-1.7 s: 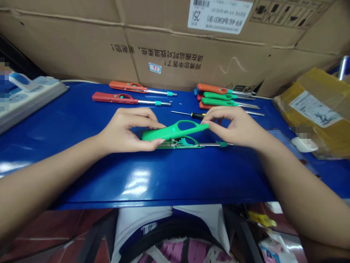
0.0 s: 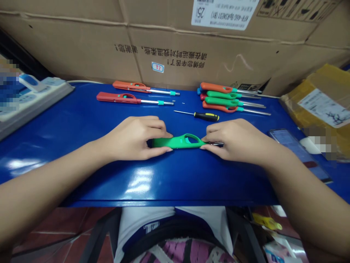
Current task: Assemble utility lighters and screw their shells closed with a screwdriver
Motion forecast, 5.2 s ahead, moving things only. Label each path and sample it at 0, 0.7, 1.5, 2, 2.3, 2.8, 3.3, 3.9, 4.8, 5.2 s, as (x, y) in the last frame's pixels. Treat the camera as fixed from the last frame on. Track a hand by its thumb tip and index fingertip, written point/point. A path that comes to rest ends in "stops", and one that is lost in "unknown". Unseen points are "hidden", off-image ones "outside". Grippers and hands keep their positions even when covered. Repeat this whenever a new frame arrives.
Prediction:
green utility lighter: (180, 144) (181, 143) (181, 143) (181, 143) (181, 143) (182, 136) (184, 139) (183, 132) (184, 135) (179, 135)
green lighter shell half: (178, 142) (178, 130) (180, 137) (178, 141) (179, 141) hidden hidden hidden hidden hidden
left hand: (169, 148)/(173, 139) (170, 137)/(173, 130) (172, 144)/(173, 137) (172, 149)/(172, 140) (170, 148)/(170, 142) (169, 141)/(170, 136) (174, 146)/(174, 143) (178, 137)/(185, 126) (175, 139)/(182, 132) (167, 138)/(177, 132)
right hand: (204, 146)/(206, 147) (207, 135)/(206, 136) (206, 141)/(207, 142) (204, 145)/(207, 146) (204, 146)/(208, 146) (204, 136)/(208, 137) (198, 139)/(201, 139) (198, 136)/(188, 125) (195, 142)/(190, 137) (201, 140)/(197, 141)

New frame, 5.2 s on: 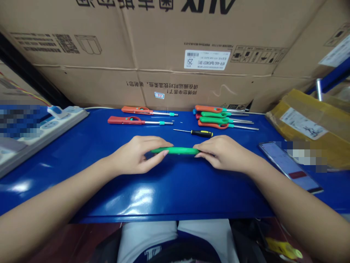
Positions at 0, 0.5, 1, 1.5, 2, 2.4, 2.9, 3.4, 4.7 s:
green utility lighter: (178, 151) (173, 146) (173, 147) (175, 151) (174, 150) (176, 155) (182, 150) (189, 157) (201, 165)
black and yellow screwdriver: (195, 132) (195, 132) (195, 132) (195, 132) (195, 132) (195, 132) (195, 132) (196, 132) (214, 117)
left hand: (168, 155)/(176, 150) (165, 152)/(172, 146) (166, 152)/(170, 148) (172, 156)/(174, 152) (172, 152)/(172, 155) (173, 161)/(177, 157) (171, 154)/(174, 147) (173, 163)/(174, 153) (182, 173)/(187, 161)
right hand: (198, 155)/(195, 156) (200, 148)/(200, 137) (195, 147)/(195, 147) (194, 152)/(196, 155) (194, 153)/(191, 151) (193, 156)/(194, 160) (202, 150)/(204, 149) (200, 138)/(197, 129) (224, 107)/(225, 117)

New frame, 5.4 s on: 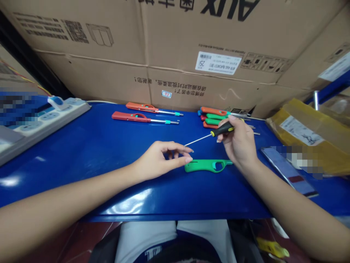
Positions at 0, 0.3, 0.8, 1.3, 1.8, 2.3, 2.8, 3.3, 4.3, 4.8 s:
black and yellow screwdriver: (217, 132) (216, 136) (215, 138) (216, 140) (216, 141) (220, 141) (215, 144) (216, 149) (212, 146) (213, 143)
left hand: (192, 160)/(194, 153) (188, 154)/(190, 155) (187, 158)/(190, 158) (185, 157)/(186, 158) (188, 162)/(187, 163) (193, 176)/(195, 158) (192, 174)/(196, 163) stops
right hand: (228, 115)/(225, 127) (228, 116)/(225, 128) (226, 119)/(224, 129) (224, 121)/(222, 133) (221, 134)/(215, 132) (217, 137)/(217, 128) (211, 142)/(212, 130) (211, 147)/(211, 136) (212, 148)/(215, 122) (213, 144)/(216, 118)

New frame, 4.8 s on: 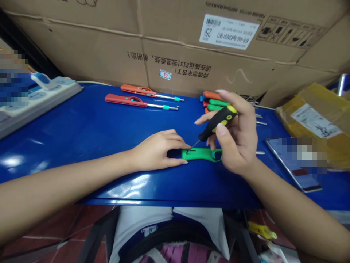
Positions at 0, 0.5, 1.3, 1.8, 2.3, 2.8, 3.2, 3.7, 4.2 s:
black and yellow screwdriver: (211, 128) (210, 131) (218, 141) (214, 138) (213, 133) (216, 141) (216, 139) (211, 137) (210, 133)
right hand: (212, 130)/(217, 96) (216, 131)/(213, 108) (209, 138)/(208, 127) (226, 133)/(211, 114) (218, 130)/(211, 107) (208, 141)/(208, 119) (207, 141)/(207, 120) (214, 145)/(205, 113) (212, 136)/(203, 109)

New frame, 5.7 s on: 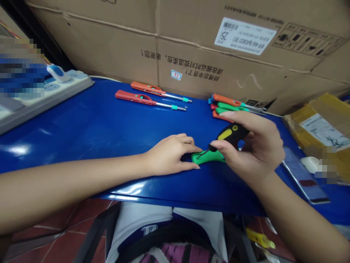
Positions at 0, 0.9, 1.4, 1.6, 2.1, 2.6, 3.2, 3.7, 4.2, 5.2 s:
black and yellow screwdriver: (222, 140) (219, 135) (220, 139) (222, 139) (222, 139) (230, 142) (226, 138) (226, 141) (225, 137) (227, 138)
right hand: (213, 141)/(223, 115) (222, 137)/(225, 112) (233, 137)/(217, 116) (224, 141)/(219, 120) (232, 140)/(220, 111) (223, 138)/(221, 120) (239, 134)/(223, 105) (215, 141)/(214, 121) (224, 135)/(222, 106) (218, 141)/(218, 117)

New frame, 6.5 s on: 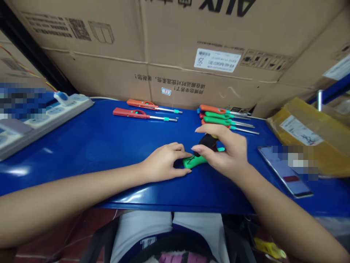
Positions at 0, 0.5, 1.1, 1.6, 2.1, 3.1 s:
green utility lighter: (197, 160) (201, 152) (223, 112) (220, 113) stops
black and yellow screwdriver: (206, 143) (211, 125) (213, 128) (208, 127) (201, 126) (200, 129)
red utility lighter: (138, 114) (138, 114) (138, 114) (138, 114) (139, 113) (170, 149)
left hand: (190, 170)/(194, 158) (191, 155)/(193, 147) (209, 114)/(208, 109) (210, 114)/(205, 111) (157, 118)/(158, 113) (156, 155)/(167, 137)
right hand: (194, 144)/(195, 135) (229, 113)/(226, 118) (221, 123)/(220, 125) (215, 121)/(209, 121) (203, 127)/(208, 127) (198, 137)/(198, 137)

